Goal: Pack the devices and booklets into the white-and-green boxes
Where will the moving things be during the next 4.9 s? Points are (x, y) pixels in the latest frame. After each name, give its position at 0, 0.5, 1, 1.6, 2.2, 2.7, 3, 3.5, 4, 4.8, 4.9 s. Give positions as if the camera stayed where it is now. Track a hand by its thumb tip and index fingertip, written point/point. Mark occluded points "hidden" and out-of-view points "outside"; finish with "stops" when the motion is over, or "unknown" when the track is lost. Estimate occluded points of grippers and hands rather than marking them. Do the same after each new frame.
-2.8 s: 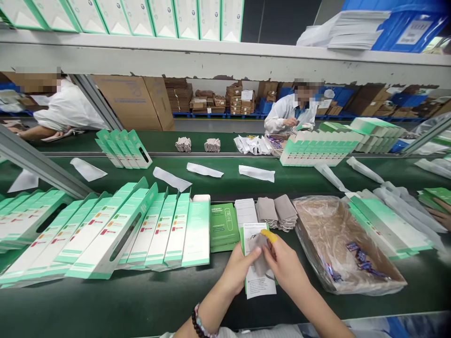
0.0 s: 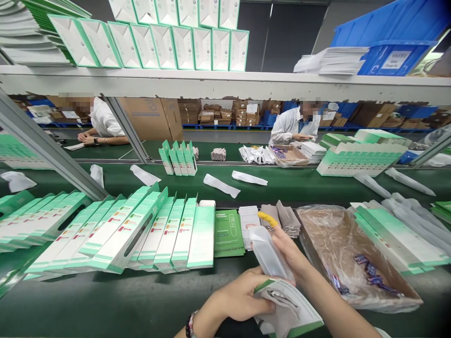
green booklet bundled with leaflet and grey pouch: (289, 306) (280, 303) (276, 311) (242, 265) (251, 267) (269, 249) (270, 248) (264, 250) (266, 246) (264, 253) (266, 252)
device in white sleeve: (271, 255) (271, 252) (264, 262) (261, 270) (250, 267) (276, 250) (275, 256) (269, 259) (267, 255) (267, 264) (269, 263)
left hand: (273, 307)/(296, 288) (259, 303)/(291, 287) (255, 311)/(286, 293) (247, 252)/(245, 241) (260, 260)/(245, 233) (253, 278)/(256, 257) (245, 269)/(250, 281) (253, 269)/(253, 294) (252, 276)/(253, 284) (248, 277)/(252, 262) (248, 271)/(252, 260)
right hand: (274, 239)/(262, 219) (262, 234)/(259, 222) (263, 237)/(261, 230) (260, 245)/(259, 229) (256, 246)/(257, 230) (273, 230)/(283, 217) (277, 228)/(281, 218) (271, 227)/(274, 220) (272, 224)/(279, 219) (276, 232)/(271, 233) (278, 233)/(273, 233)

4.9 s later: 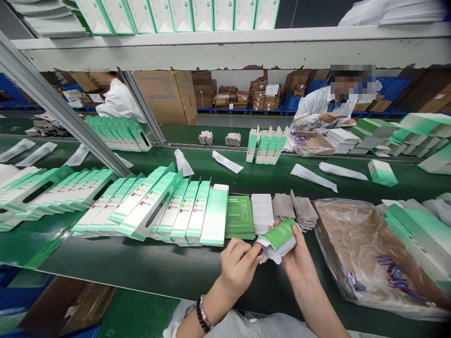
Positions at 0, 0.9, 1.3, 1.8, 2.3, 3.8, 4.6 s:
green booklet bundled with leaflet and grey pouch: (278, 239) (277, 251) (275, 250) (272, 245) (288, 233) (265, 267) (263, 265)
device in white sleeve: (283, 251) (280, 265) (278, 263) (275, 258) (293, 249) (268, 268) (265, 264)
white-and-green box: (152, 207) (152, 207) (152, 207) (169, 205) (225, 227) (259, 268) (260, 267)
left hand: (259, 255)/(264, 245) (253, 257)/(261, 253) (248, 264)/(254, 249) (170, 205)/(167, 191) (200, 246)/(212, 217) (277, 282)/(266, 248) (275, 277)/(269, 249)
right hand: (292, 223)/(286, 222) (291, 232)/(289, 225) (287, 231)/(287, 225) (283, 227)/(282, 221) (304, 214)/(297, 208) (267, 277)/(255, 246) (259, 272)/(266, 269)

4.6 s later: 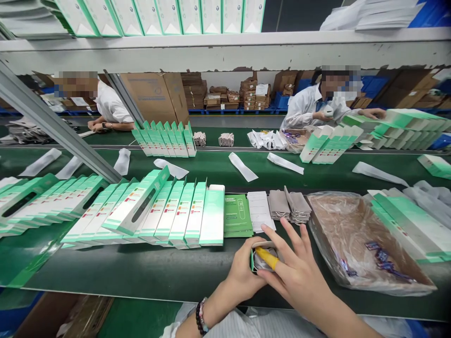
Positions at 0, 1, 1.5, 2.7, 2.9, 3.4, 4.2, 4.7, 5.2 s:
white-and-green box: (259, 262) (269, 254) (271, 253) (271, 251) (272, 251) (271, 251) (269, 246) (274, 253) (273, 250)
small purple-blue battery pack: hidden hidden hidden (347, 260) (342, 256) (329, 235) (267, 250) hidden hidden
left hand: (275, 271)/(267, 244) (274, 270)/(266, 241) (277, 270)/(268, 240) (279, 266)/(268, 241) (279, 267)/(268, 240) (278, 269)/(269, 239) (263, 247)/(268, 237) (273, 277)/(271, 262) (269, 267)/(270, 261)
right hand: (259, 267)/(265, 263) (346, 242)/(348, 240) (334, 235)/(330, 234) (348, 261)/(351, 264) (340, 257)/(341, 258) (334, 237)/(339, 231) (271, 244)/(270, 231) (283, 266)/(272, 244) (282, 263)/(271, 251)

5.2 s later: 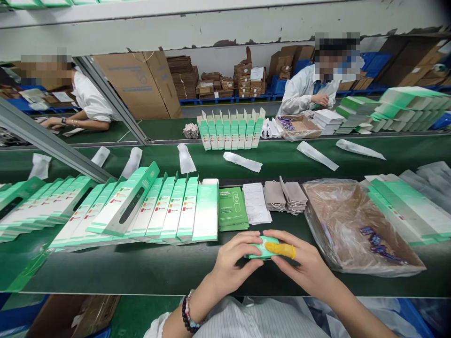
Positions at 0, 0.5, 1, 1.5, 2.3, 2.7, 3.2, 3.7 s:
white-and-green box: (264, 248) (262, 247) (299, 143) (312, 142) stops
green booklet: hidden hidden hidden (231, 207) (241, 247) (247, 271) (247, 267) (243, 254)
white leaflet: hidden hidden hidden (254, 202) (254, 202) (254, 202) (265, 211) (264, 262)
left hand: (262, 261)/(263, 256) (255, 264)/(261, 258) (239, 264)/(252, 262) (247, 250)/(253, 257) (217, 244)/(241, 243) (243, 266)/(252, 247) (239, 257)/(265, 253) (255, 256)/(263, 242)
right hand: (276, 257)/(264, 246) (267, 261)/(258, 246) (315, 139)/(311, 142) (318, 146)/(316, 143) (245, 267)/(241, 266) (259, 227)/(253, 219) (285, 228)/(280, 223) (269, 248)/(264, 233)

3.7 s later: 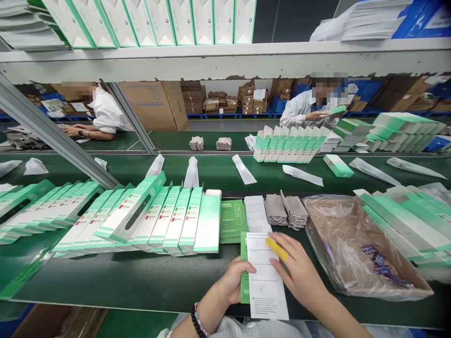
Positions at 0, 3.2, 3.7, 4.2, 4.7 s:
green booklet: (245, 268) hidden (267, 269) (283, 304) (275, 302)
white leaflet: (266, 277) hidden (267, 273) (280, 302) (274, 302)
grey pouch: hidden hidden (267, 275) (276, 301) (269, 299)
device in white sleeve: (244, 169) (278, 159) (299, 221) (277, 255) (264, 259)
right hand: (271, 262)/(265, 246) (275, 155)/(278, 153) (282, 183)/(284, 185) (290, 214)/(279, 225) (267, 233)/(264, 230)

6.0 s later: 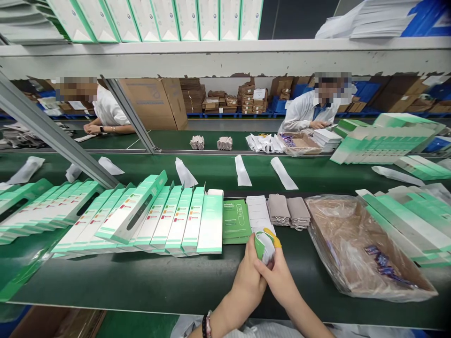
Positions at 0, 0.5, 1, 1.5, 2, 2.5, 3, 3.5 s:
white-and-green box: (133, 208) (133, 208) (136, 208) (192, 215) (256, 273) (257, 274) (252, 266) (252, 258)
green booklet: (262, 248) (268, 251) (271, 268) (303, 260) (300, 236) (271, 265) (257, 265) hidden
device in white sleeve: (267, 247) (277, 246) (282, 274) (314, 272) (307, 251) (285, 257) (260, 264) hidden
left hand: (270, 261)/(255, 233) (271, 275)/(259, 236) (145, 192)/(133, 189) (189, 239)/(179, 209) (257, 287)/(259, 252) (280, 303)/(265, 246) (272, 278)/(263, 253) (268, 273)/(259, 247)
right hand: (258, 253)/(264, 233) (262, 251)/(276, 226) (277, 242)/(267, 233) (313, 236)/(297, 227) (305, 220)/(304, 212) (269, 283)/(265, 245) (265, 277)/(258, 265) (255, 284)/(249, 277)

